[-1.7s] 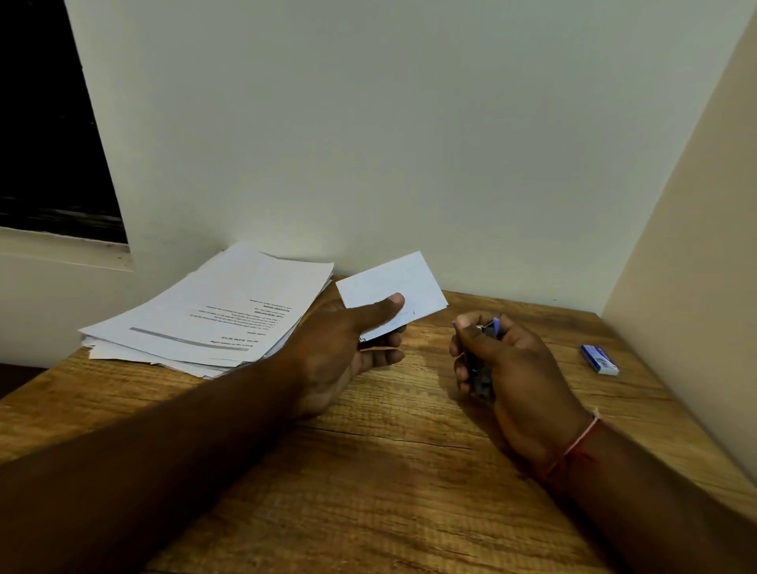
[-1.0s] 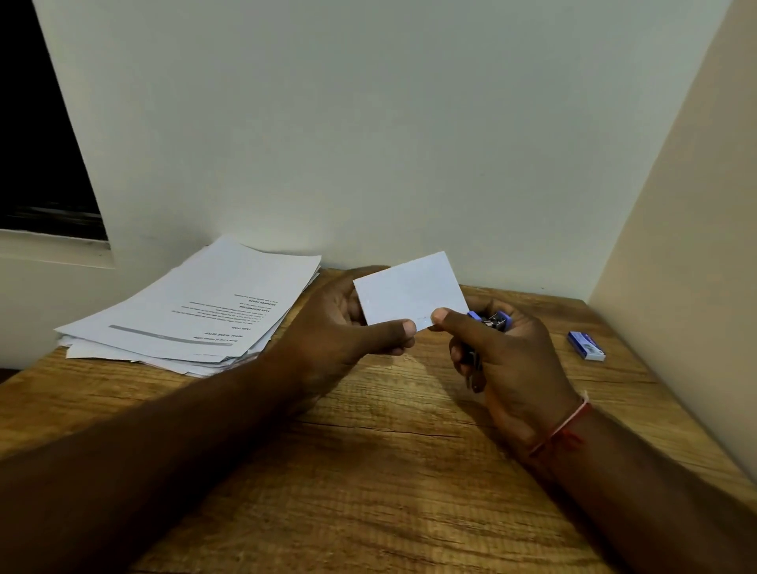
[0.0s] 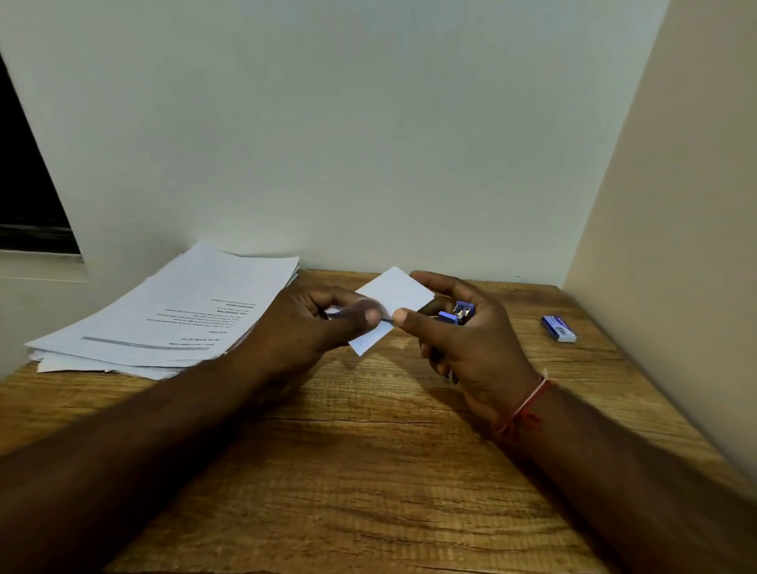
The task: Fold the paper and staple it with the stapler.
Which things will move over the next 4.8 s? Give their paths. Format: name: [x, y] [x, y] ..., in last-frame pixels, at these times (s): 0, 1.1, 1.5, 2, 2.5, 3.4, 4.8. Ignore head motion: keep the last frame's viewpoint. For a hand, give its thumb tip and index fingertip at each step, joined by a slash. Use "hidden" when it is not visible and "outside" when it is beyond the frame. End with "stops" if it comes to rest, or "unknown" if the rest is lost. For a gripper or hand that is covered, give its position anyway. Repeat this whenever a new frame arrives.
folded white paper: [386, 304] [378, 311] [367, 291] [351, 283] [358, 287] [365, 285] [369, 288]
blue and metal stapler: [452, 331] [438, 333] [429, 328] [415, 327] [410, 328] [399, 345] [415, 340]
left hand: [373, 314]/[376, 310] [370, 299]/[384, 305] [372, 307]/[371, 299] [357, 306]/[357, 290] [358, 310]/[354, 258] [365, 315]/[361, 259] [383, 325]/[377, 328]
right hand: [401, 314]/[416, 277] [395, 327]/[411, 274] [387, 340]/[413, 269] [397, 329]/[409, 269] [395, 329]/[397, 350] [397, 324]/[379, 342] [389, 328]/[384, 335]

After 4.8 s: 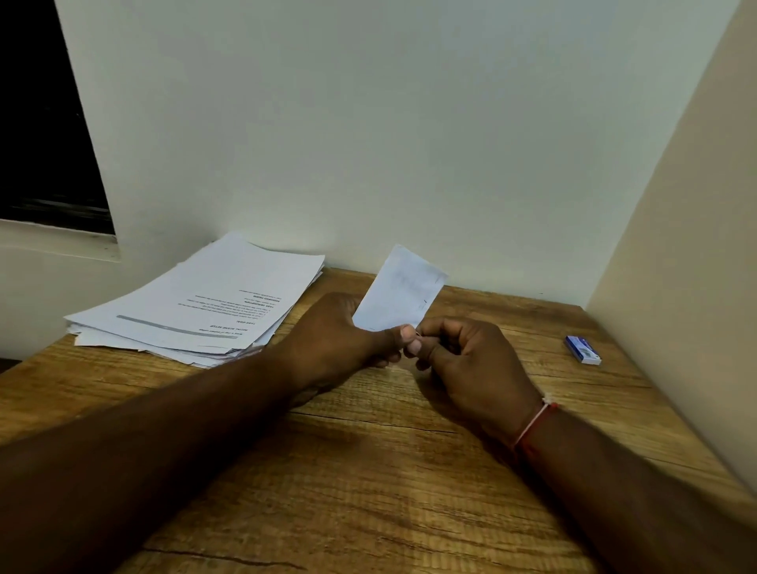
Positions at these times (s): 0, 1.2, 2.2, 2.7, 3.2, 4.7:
folded white paper: [400, 292] [396, 303] [395, 286] [408, 282] [397, 281] [429, 303]
blue and metal stapler: [442, 348] [441, 348] [445, 324] [441, 350] [438, 362] [443, 367]
left hand: [412, 330]/[404, 333] [416, 335]/[403, 333] [383, 299]/[386, 303] [385, 300]/[387, 240] [393, 313]/[385, 280] [391, 307]/[419, 300]
right hand: [417, 334]/[411, 341] [416, 343]/[411, 339] [435, 322]/[439, 313] [428, 344]/[429, 338] [420, 367]/[423, 341] [445, 307]/[441, 302]

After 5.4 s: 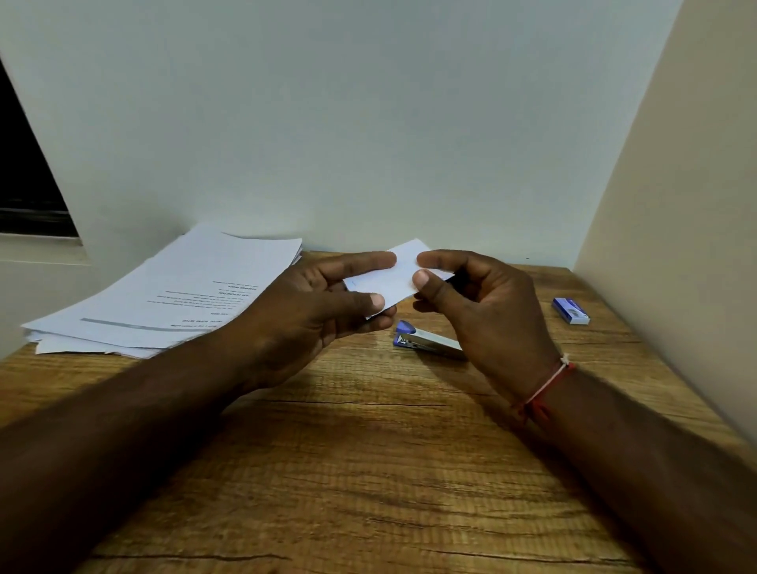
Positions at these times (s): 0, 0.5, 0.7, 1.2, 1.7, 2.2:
folded white paper: [397, 277] [396, 258] [392, 269] [377, 309] stops
left hand: [375, 306]/[389, 266] [353, 281]/[355, 258] [352, 282]/[356, 268] [344, 303]/[334, 309] [389, 343]/[377, 285] [378, 343]/[375, 289]
right hand: [426, 278]/[426, 261] [441, 280]/[436, 266] [439, 282]/[434, 270] [429, 302]/[424, 299] [377, 352]/[409, 283] [387, 338]/[412, 290]

